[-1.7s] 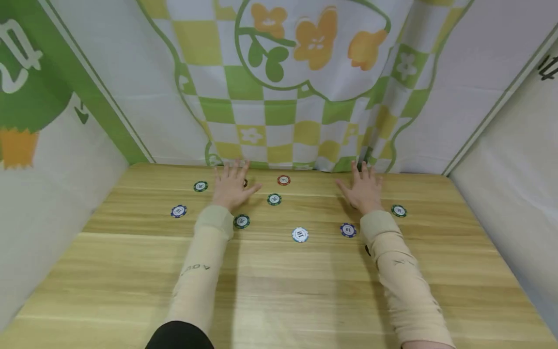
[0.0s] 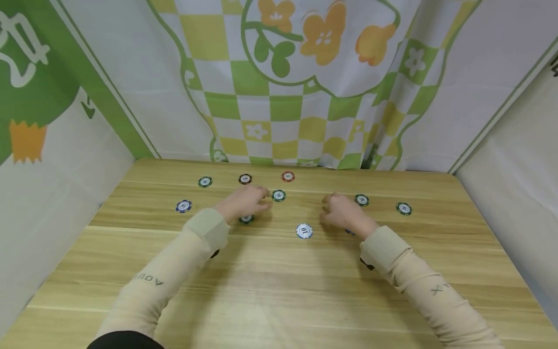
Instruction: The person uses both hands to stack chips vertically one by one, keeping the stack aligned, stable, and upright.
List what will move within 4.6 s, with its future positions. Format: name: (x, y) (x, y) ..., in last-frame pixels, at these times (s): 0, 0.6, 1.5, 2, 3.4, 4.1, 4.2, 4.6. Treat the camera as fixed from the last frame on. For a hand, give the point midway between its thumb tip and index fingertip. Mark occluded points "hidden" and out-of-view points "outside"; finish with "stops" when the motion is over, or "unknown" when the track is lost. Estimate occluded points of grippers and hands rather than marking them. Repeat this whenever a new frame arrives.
white and light blue poker chip: (304, 231) (304, 231) (304, 231) (303, 231) (299, 254) (297, 269) (297, 271) (295, 274)
left hand: (264, 200) (273, 213) (289, 224) (292, 230) (288, 254) (287, 268) stops
right hand: (313, 207) (304, 218) (301, 227) (300, 230) (295, 254) (294, 268) (294, 269) (292, 273)

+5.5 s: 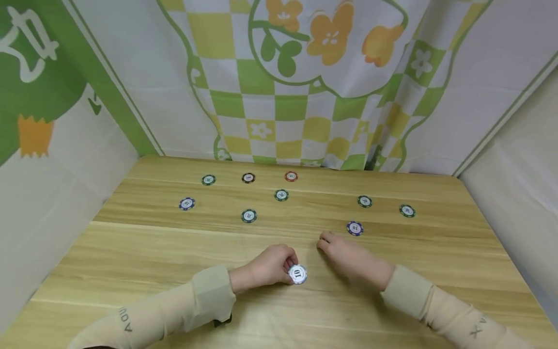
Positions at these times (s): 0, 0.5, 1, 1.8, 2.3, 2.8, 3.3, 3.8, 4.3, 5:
dark blue poker chip: (355, 228) hidden hidden (352, 230) (356, 237) (354, 245) (344, 254) (333, 261) (321, 268) (308, 274)
right hand: (315, 246) (329, 231) (336, 227) (339, 229) (341, 232) (342, 236) (336, 245) (327, 252) (315, 259) (304, 265)

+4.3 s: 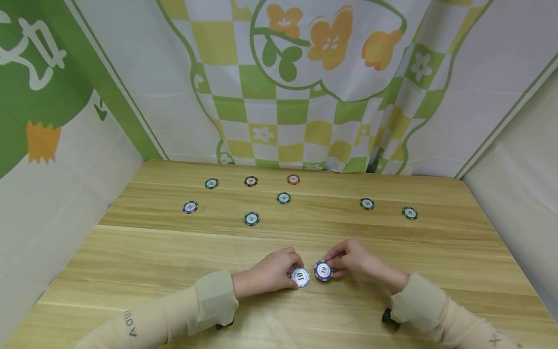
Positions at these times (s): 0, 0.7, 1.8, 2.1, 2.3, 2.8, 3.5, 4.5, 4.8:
dark blue poker chip: (323, 270) (310, 276) (301, 276) stops
right hand: (317, 261) (307, 267) (299, 274) (298, 274) (298, 274) (302, 266) (323, 233) (346, 203) (349, 202)

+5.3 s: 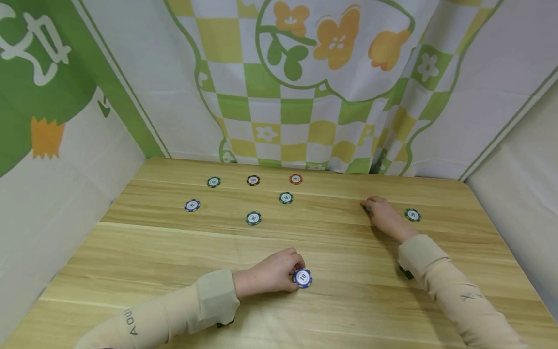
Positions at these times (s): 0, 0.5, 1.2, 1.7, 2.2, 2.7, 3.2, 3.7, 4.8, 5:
green poker chip: (367, 207) (369, 215) (366, 227) (359, 235) (349, 243) (339, 250) (328, 259) (319, 266) (304, 277) (303, 276)
right hand: (357, 206) (355, 214) (356, 220) (349, 228) (340, 234) (331, 241) (320, 249) (311, 257) (301, 266) (299, 266)

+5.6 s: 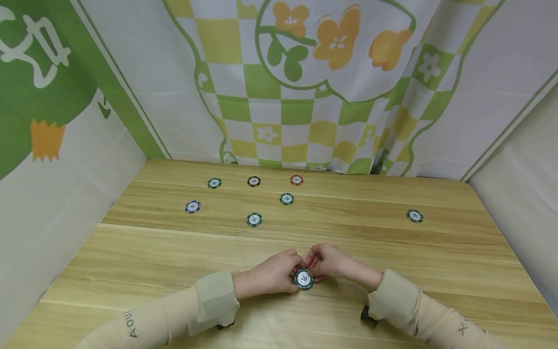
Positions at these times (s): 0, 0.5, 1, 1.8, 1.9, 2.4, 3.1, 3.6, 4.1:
right hand: (300, 268) (301, 268) (308, 259) (334, 237) (340, 234) (361, 221) (381, 212) (391, 212) (397, 216)

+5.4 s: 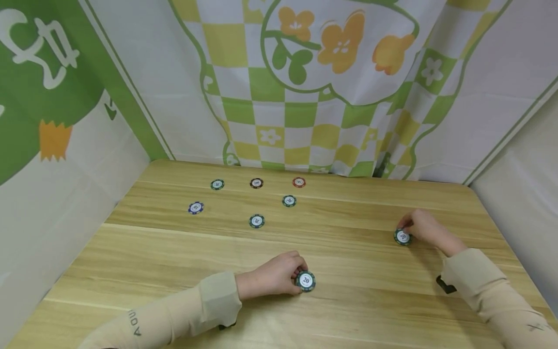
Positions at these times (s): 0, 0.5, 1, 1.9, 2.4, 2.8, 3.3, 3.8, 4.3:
green poker chip: (403, 237) (392, 242) (382, 246) (361, 258) (348, 264) (338, 267) (326, 270) (317, 275) (313, 278)
right hand: (391, 229) (382, 235) (375, 239) (356, 250) (342, 256) (332, 258) (320, 262) (313, 267) (308, 270)

